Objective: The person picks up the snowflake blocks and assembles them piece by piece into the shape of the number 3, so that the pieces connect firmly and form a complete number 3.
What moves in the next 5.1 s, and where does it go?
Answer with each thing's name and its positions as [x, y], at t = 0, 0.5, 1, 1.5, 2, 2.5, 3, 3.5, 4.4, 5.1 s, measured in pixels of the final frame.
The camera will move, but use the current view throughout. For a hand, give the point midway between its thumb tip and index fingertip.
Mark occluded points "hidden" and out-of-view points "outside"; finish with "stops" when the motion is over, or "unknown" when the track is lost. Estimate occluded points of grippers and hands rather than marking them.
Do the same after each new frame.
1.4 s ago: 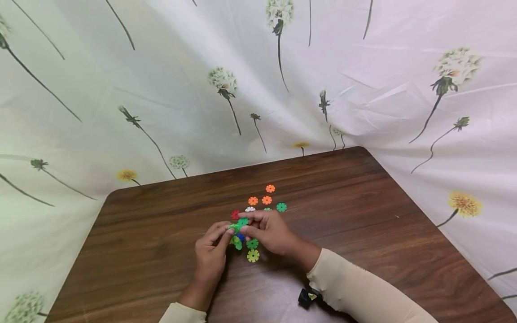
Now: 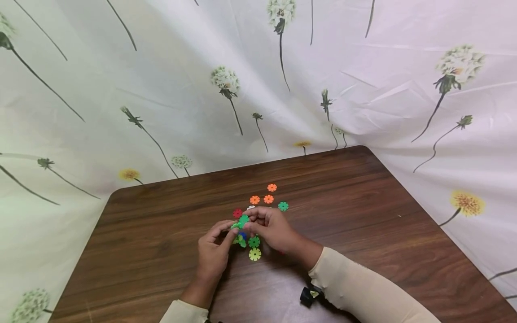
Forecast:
dark green snowflake block: [244, 221] [239, 224] [238, 225] [232, 221] hidden hidden hidden hidden hidden hidden
dark green snowflake block: [283, 206] [283, 206] [283, 206] [283, 206] [283, 206] [283, 206] [282, 206] [274, 205] [252, 215] [246, 223]
right hand: [233, 221] [231, 224] [233, 224] [253, 205] [270, 202] [271, 205] [271, 207] [262, 205] [243, 214] [237, 221]

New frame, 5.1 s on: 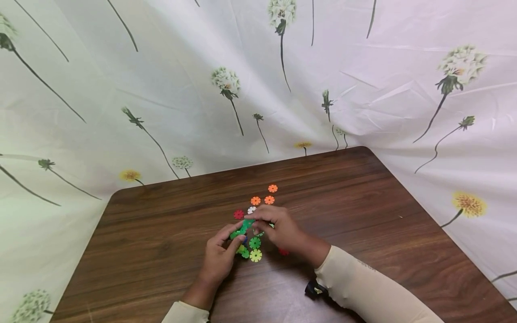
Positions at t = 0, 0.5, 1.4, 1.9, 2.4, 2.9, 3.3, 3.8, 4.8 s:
dark green snowflake block: [247, 224] [246, 228] [239, 221] [234, 217] [231, 216] stops
light green snowflake block: [271, 223] [271, 223] [271, 223] [271, 223] [271, 223] [271, 223] [271, 223] [271, 223] [259, 216]
left hand: [234, 229] [235, 231] [226, 223] [221, 219] stops
right hand: [238, 222] [239, 223] [240, 217] [243, 225] [244, 227] [244, 230] [253, 224] [260, 225] [248, 213]

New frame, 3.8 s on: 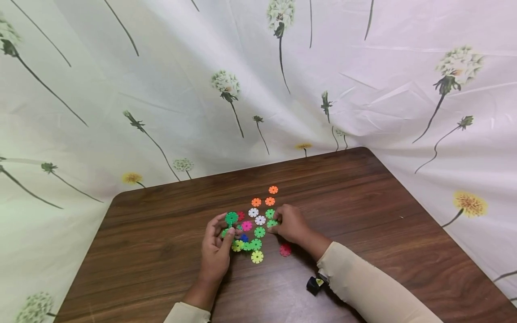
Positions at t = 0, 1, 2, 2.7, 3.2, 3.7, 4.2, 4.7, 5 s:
green snowflake block chain: [233, 238] [237, 239] [250, 240] stops
dark green snowflake block: [231, 218] [231, 221] [241, 225] [243, 228] [244, 227] [243, 227] [244, 228] [240, 229] [238, 231]
light green snowflake block: [272, 224] [259, 218] [252, 216] [251, 220] [250, 222] [250, 222] [251, 223] [247, 223] [245, 225]
left hand: [219, 221] [220, 221] [232, 228] stops
right hand: [260, 227] [248, 214] [242, 216] [239, 218] [239, 220] [239, 221] stops

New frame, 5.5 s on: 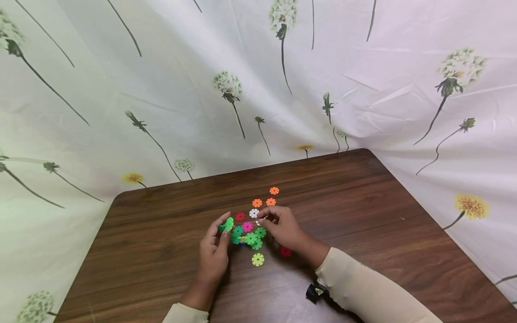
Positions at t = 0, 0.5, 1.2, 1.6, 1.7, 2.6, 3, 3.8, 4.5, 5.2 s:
green snowflake block chain: [238, 236] [229, 233] [225, 235] [225, 235] [225, 235] [226, 235] [226, 235] [232, 239] [235, 242] [237, 244]
light green snowflake block: [229, 223] [224, 222] [223, 220] [224, 222] [224, 222] [225, 222] [225, 222] [232, 225] [239, 227] [242, 231]
green snowflake block: [261, 232] [261, 232] [261, 232] [260, 233] [261, 234] [264, 234] [264, 234] [255, 221] [251, 220] [247, 225]
left hand: [218, 221] [216, 219] [212, 220] [214, 220] [215, 220] [216, 222] [216, 221] [223, 224] [229, 226] [233, 229]
right hand: [248, 220] [250, 228] [248, 231] [249, 233] [250, 233] [253, 234] [253, 236] [243, 221] [240, 221] [238, 225]

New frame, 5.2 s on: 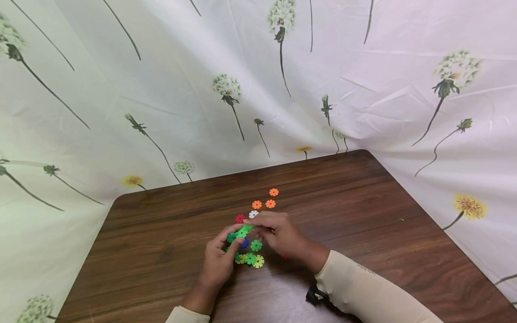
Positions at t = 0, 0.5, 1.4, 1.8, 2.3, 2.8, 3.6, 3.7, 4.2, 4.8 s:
green snowflake block: [247, 227] [246, 226] [236, 226] [234, 225] [235, 225] [237, 224] [238, 226] [238, 226] [240, 227] hidden
green snowflake block: [256, 246] [256, 246] [256, 246] [257, 245] [259, 228] [253, 221] [251, 224] stops
left hand: [233, 231] [231, 230] [224, 227] [222, 226] [222, 225] [223, 224] [225, 225] stops
right hand: [238, 227] [235, 224] [242, 245] [244, 245] [245, 228] [241, 220] [239, 222] [239, 223] [236, 226] [236, 227]

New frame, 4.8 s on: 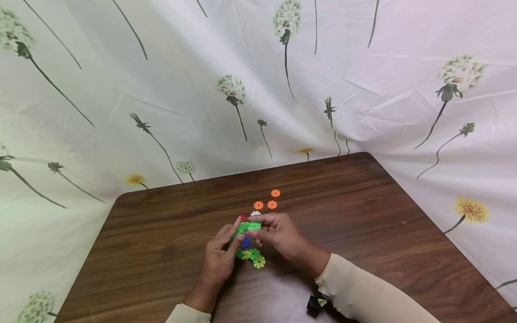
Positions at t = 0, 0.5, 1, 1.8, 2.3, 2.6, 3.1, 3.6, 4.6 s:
green snowflake block chain: [242, 244] [240, 242] [228, 239] [226, 239] [230, 240] [229, 241] [231, 241] [235, 242] [236, 243]
green snowflake block: [254, 227] [251, 225] [232, 221] [230, 221] [234, 223] [234, 224] [236, 224] [240, 228] [242, 228]
green snowflake block: [272, 216] [272, 216] [272, 216] [272, 216] [273, 218] [273, 219] [267, 211] [253, 221] [251, 224]
left hand: [231, 226] [229, 226] [218, 223] [217, 222] [221, 224] [221, 225] [222, 226] [228, 228] [229, 228]
right hand: [238, 227] [238, 224] [252, 215] [261, 217] [262, 220] [263, 219] [254, 211] [243, 221] [241, 224]

